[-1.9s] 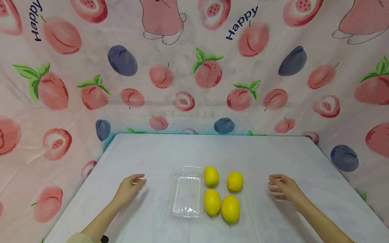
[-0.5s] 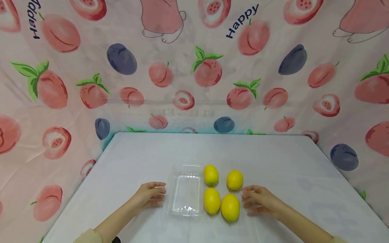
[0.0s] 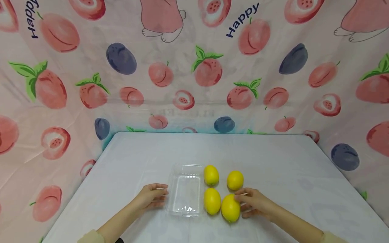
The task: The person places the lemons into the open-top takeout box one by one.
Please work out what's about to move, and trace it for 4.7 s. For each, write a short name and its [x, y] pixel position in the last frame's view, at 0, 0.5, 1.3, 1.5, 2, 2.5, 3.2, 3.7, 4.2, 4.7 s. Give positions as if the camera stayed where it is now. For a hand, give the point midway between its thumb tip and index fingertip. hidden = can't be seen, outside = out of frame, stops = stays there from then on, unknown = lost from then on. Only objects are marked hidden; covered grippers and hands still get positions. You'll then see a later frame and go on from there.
yellow lemon: [230, 208] [230, 208] [231, 208] [233, 207] [235, 203] [234, 197] [221, 187] [210, 176] [198, 172] [190, 172]
right hand: [235, 196] [232, 198] [232, 199] [234, 198] [238, 193] [237, 187] [222, 177] [212, 167] [199, 163] [189, 164]

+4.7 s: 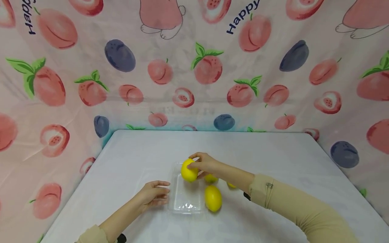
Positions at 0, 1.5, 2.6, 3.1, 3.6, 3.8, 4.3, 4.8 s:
yellow lemon: [190, 170] [183, 177] stops
right hand: [189, 162] [185, 171] [190, 168] [202, 161] [224, 161] [232, 163] [247, 160] [245, 162]

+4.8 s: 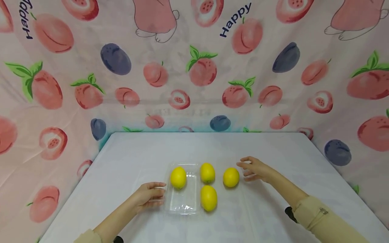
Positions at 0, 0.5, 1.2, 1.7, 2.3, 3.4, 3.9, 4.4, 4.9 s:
yellow lemon: [231, 178] [231, 178] [228, 177] [228, 170] [224, 168] [201, 178] [192, 186] [185, 190] [179, 194]
right hand: [240, 162] [234, 165] [229, 170] [228, 164] [224, 161] [202, 171] [192, 178] [184, 182] [178, 186]

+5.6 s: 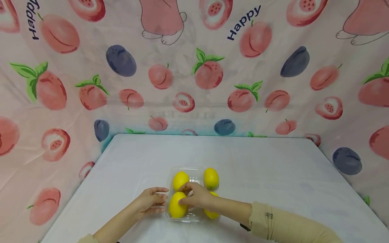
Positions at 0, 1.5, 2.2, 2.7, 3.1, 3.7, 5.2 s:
right hand: [180, 198] [184, 192] [191, 182] [196, 177] [203, 172] [213, 165] [211, 170]

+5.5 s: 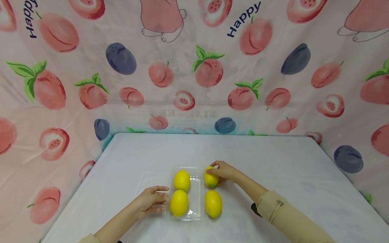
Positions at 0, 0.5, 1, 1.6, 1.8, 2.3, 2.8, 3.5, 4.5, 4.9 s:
yellow lemon: [211, 177] [213, 177] [215, 174] [216, 171] [216, 170] [212, 171] [208, 171] [202, 174] [195, 178] [194, 179]
right hand: [210, 170] [212, 169] [213, 166] [215, 164] [215, 162] [211, 163] [207, 164] [200, 166] [191, 171] [193, 177]

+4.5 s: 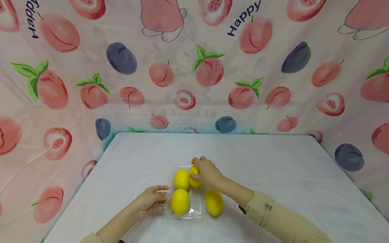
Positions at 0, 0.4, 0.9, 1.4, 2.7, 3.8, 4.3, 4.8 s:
right hand: [192, 170] [194, 176] [195, 180] [195, 180] [196, 178] [210, 178] [212, 186] [215, 192]

